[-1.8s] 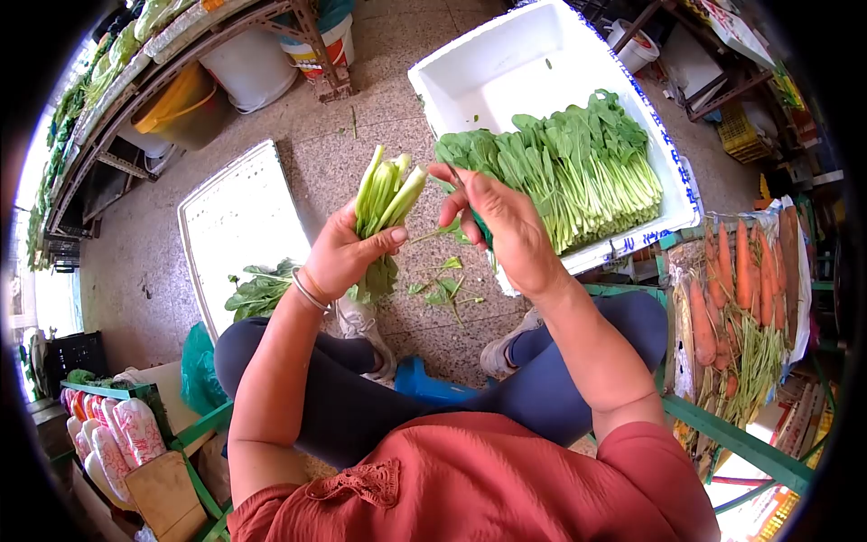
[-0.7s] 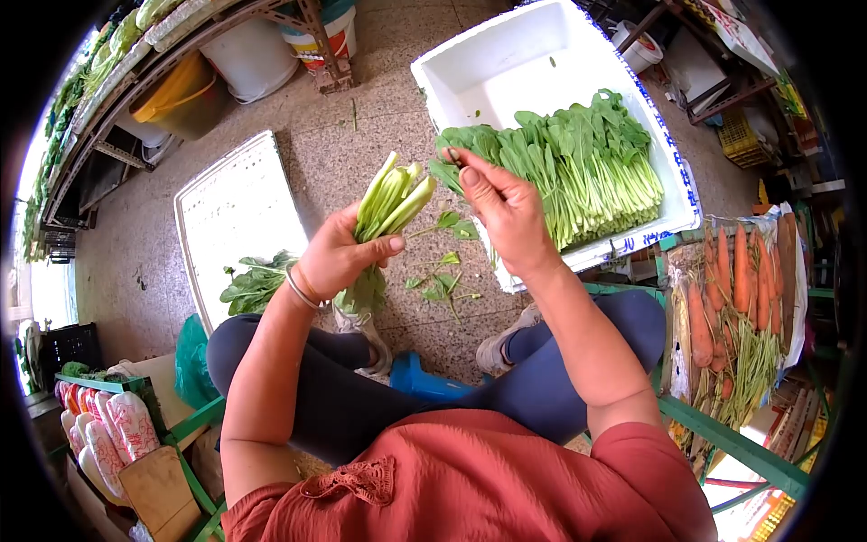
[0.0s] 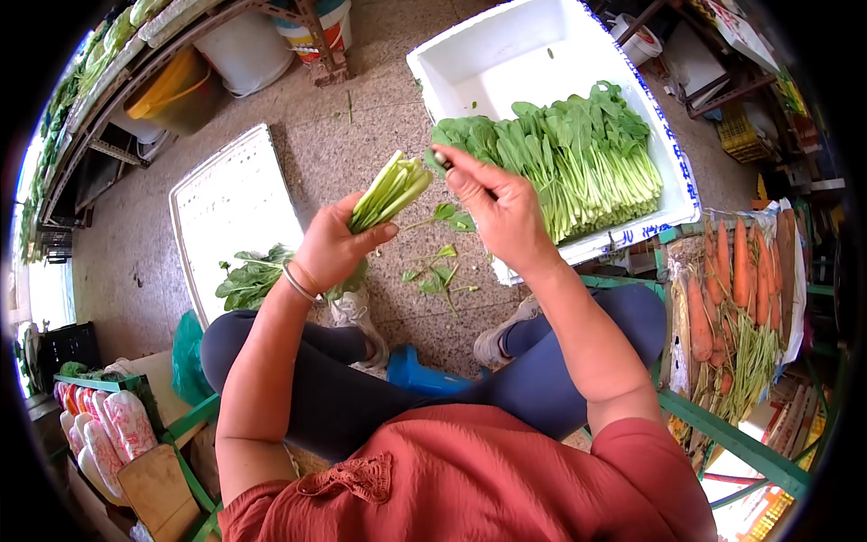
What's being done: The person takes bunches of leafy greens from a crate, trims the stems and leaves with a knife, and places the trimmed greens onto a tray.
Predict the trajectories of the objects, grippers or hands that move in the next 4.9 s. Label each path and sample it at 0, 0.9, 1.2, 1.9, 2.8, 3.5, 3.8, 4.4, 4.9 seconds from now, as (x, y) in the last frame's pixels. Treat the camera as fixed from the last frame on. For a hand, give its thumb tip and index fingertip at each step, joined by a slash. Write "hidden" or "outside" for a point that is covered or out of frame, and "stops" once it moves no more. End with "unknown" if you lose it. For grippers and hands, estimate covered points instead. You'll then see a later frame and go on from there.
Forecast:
small bunch of leafy greens: (368, 217) (368, 215) (369, 216) (377, 228) (382, 268) (401, 207) (224, 241) (261, 276) (260, 275)
small green-handled knife: (450, 167) (429, 183) (431, 180) hidden (445, 181) (482, 166) (478, 193) (459, 273) (442, 269)
left hand: (397, 233)/(392, 213) (393, 222)/(385, 193) (398, 227)/(391, 204) (402, 241)/(393, 225) (422, 255)/(419, 249) (407, 221)/(397, 179) (229, 243)/(233, 225) (275, 289)/(267, 253) (292, 300)/(288, 243)
right hand: (451, 171)/(443, 146) (423, 186)/(419, 166) (428, 182)/(421, 167) (435, 184)/(420, 177) (418, 196)/(415, 179) (446, 167)/(448, 151) (454, 201)/(456, 193) (440, 282)/(446, 276) (430, 289)/(434, 280)

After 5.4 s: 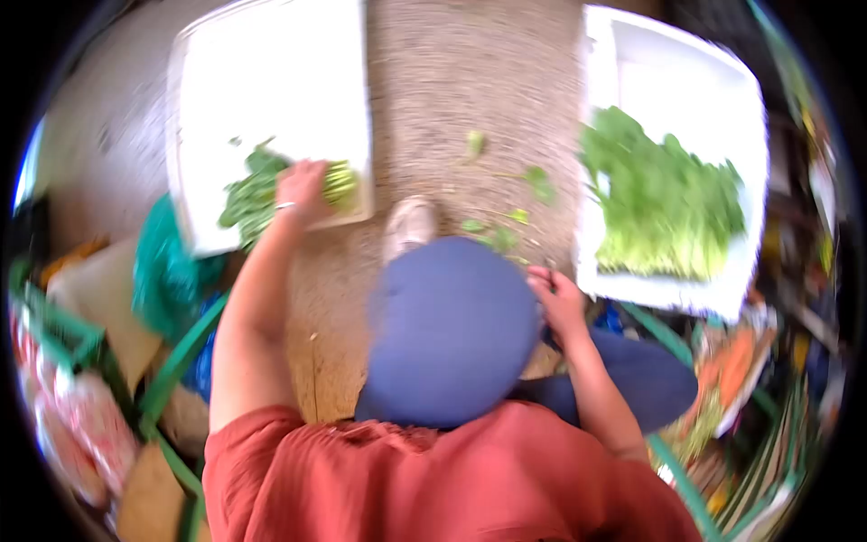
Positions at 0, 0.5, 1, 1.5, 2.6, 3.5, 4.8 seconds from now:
small green-handled knife: (550, 280) hidden hidden hidden hidden (716, 252) hidden
leafy green stalk: hidden hidden hidden hidden hidden (723, 229) (702, 215)
left hand: (327, 209)/(323, 165) (321, 200)/(326, 128) (670, 336)/(677, 219) (641, 303)/(649, 262) (639, 320)/(650, 279) (628, 320)/(647, 284) (602, 296)/(617, 257)
right hand: (530, 281)/(530, 269) (670, 267)/(668, 261) (734, 268)/(730, 268) (704, 263)/(715, 262) (716, 272)/(719, 270) (717, 264)/(722, 261) (704, 242)/(711, 231)

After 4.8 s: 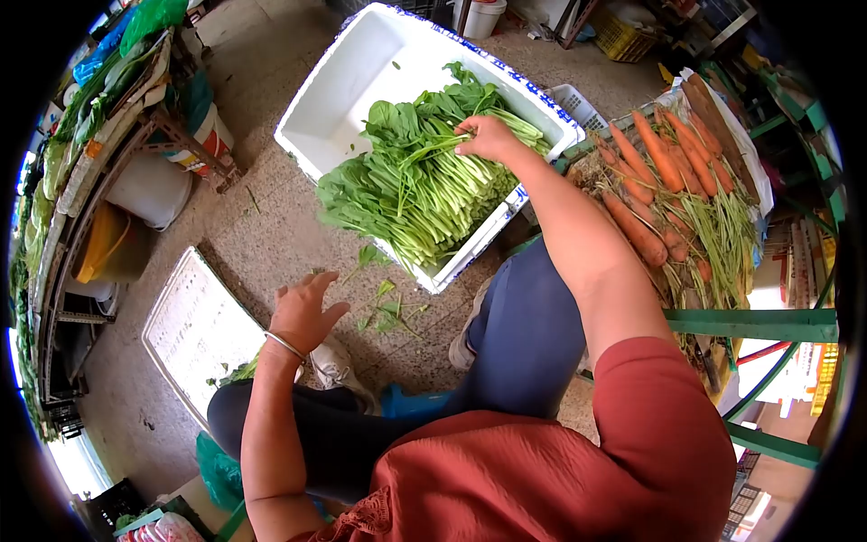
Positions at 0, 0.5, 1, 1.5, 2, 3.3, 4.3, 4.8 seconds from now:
small green-handled knife: hidden (449, 101) (355, 220) (332, 210) (320, 220) (320, 224) (404, 180) (431, 168)
leafy green stalk: (427, 142) (397, 128) (335, 276) (321, 277) (304, 285) (305, 300) (291, 304) (290, 305)
left hand: (344, 308)/(334, 276) (339, 300)/(330, 269) (347, 273)/(331, 247) (315, 261)/(315, 251) (297, 257)/(288, 252) (296, 258)/(309, 250) (283, 272)/(299, 275) (297, 259)/(301, 256)
right hand: (456, 150)/(456, 134) (436, 117)/(437, 106) (347, 251)/(340, 242) (316, 245)/(312, 242) (308, 254)/(305, 249) (302, 251)/(301, 249) (374, 207)/(386, 197) (433, 180)/(442, 178)

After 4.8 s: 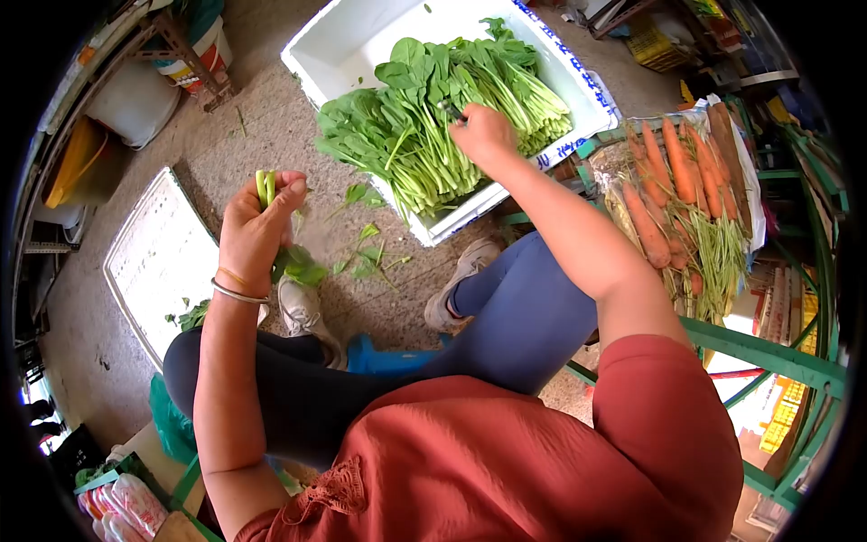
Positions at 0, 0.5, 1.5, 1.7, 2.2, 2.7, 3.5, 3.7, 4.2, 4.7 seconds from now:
small green-handled knife: (455, 114) (457, 129) hidden hidden hidden hidden hidden (508, 87) (507, 100) (505, 112)
leafy green stalk: (279, 237) (279, 238) (277, 240) (289, 237) (462, 134) (398, 154) hidden hidden hidden hidden
large bunch of leafy greens: hidden (461, 98) (471, 85) (488, 84) (497, 62) (541, 41) (421, 95) (411, 115) (404, 107) (319, 106)
left hand: (297, 182)/(301, 180) (294, 188)/(300, 189) (295, 191)/(297, 193) (311, 193)/(312, 197) (495, 108)/(478, 115) (427, 132)/(393, 141) (389, 87)/(430, 81) (363, 100)/(427, 84) (355, 91)/(404, 68) (294, 86)/(331, 74)
right hand: (456, 127)/(465, 126) (431, 149)/(485, 98) (493, 124)/(501, 95) (511, 115)/(518, 103) (521, 107)/(521, 94) (557, 83)/(561, 85) (447, 155)/(473, 75) (487, 88)/(475, 107) (490, 61)/(475, 68) (489, 74)/(475, 90)

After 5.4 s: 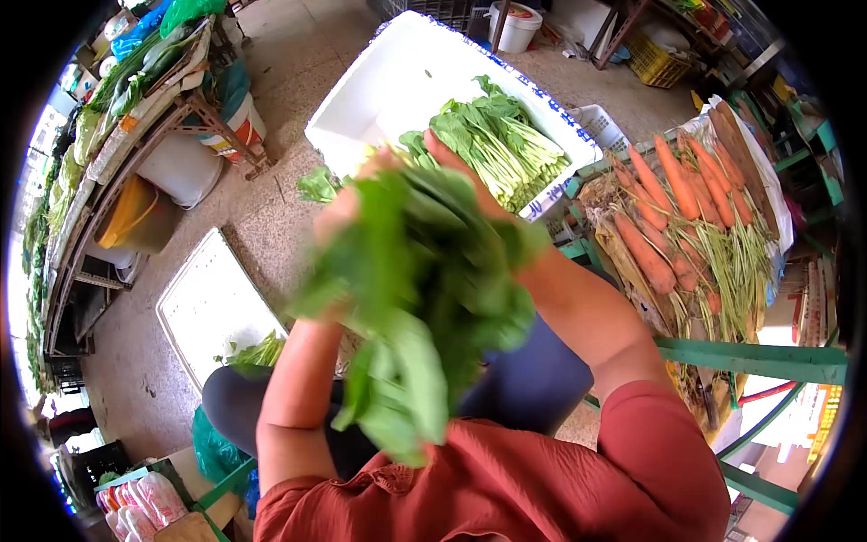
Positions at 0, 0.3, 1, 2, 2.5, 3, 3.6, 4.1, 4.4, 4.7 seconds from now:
small green-handled knife: hidden hidden (393, 181) (366, 216) (356, 231) (328, 256) (347, 292) (352, 289) (347, 283) (349, 307)
large bunch of leafy greens: (413, 278) (446, 324) (436, 308) (325, 288) (321, 305) (309, 318) (311, 325) (313, 331) (315, 335) (325, 346)
left hand: (392, 201)/(389, 164) (421, 288)/(468, 297) (341, 252)/(343, 213) (356, 300)/(332, 242) (315, 314)/(335, 261) (328, 345)/(321, 292) unknown
right hand: (436, 133)/(387, 179) (395, 207)/(380, 239) (413, 234)/(368, 206) (300, 302)/(318, 215) (318, 255)/(333, 226) (329, 266)/(316, 245) (342, 310)/(318, 278) (350, 300)/(330, 281) (347, 295)/(330, 284) (353, 318)/(324, 303)

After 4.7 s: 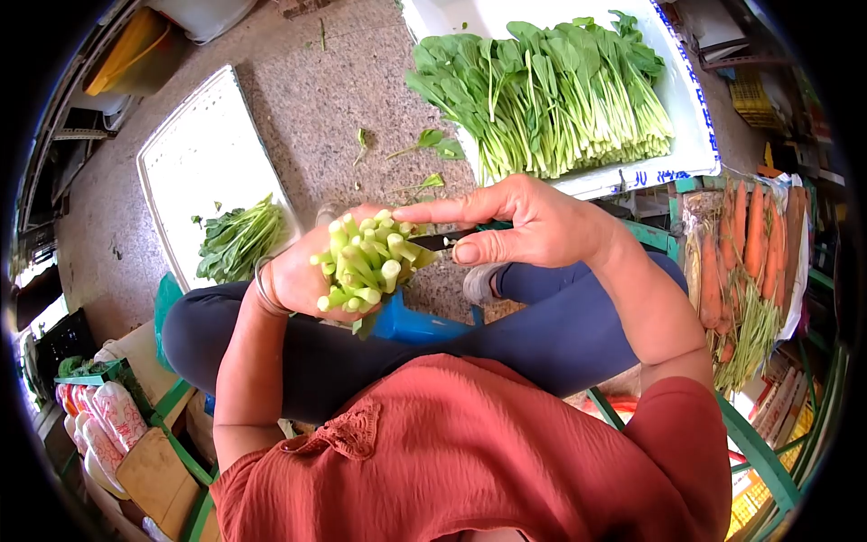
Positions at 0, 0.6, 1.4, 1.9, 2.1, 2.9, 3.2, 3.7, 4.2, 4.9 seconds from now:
small green-handled knife: (454, 238) (448, 232) (447, 213) (445, 207) (436, 235) (436, 184) (429, 218) (437, 209) (453, 169) (436, 211)
large bunch of leafy greens: (366, 262) (372, 265) (367, 238) (370, 233) (374, 227) (370, 226) (370, 233) (365, 210) stops
left hand: (369, 308)/(399, 222) (375, 315)/(405, 229) (381, 277)/(392, 184) (387, 267)/(390, 182) (391, 256)/(394, 176) (388, 255)/(390, 180) (390, 253)/(395, 183) (381, 240)/(369, 165) (385, 228)/(368, 161) (387, 217)/(370, 158)
right hand: (458, 260)/(408, 217) (450, 254)/(412, 227) (438, 233)/(411, 190) (434, 223)/(413, 157) (423, 257)/(400, 180) (439, 204)/(424, 157) (420, 232)/(398, 190) (430, 223)/(401, 183) (446, 186)/(429, 145) (424, 228)/(403, 182)

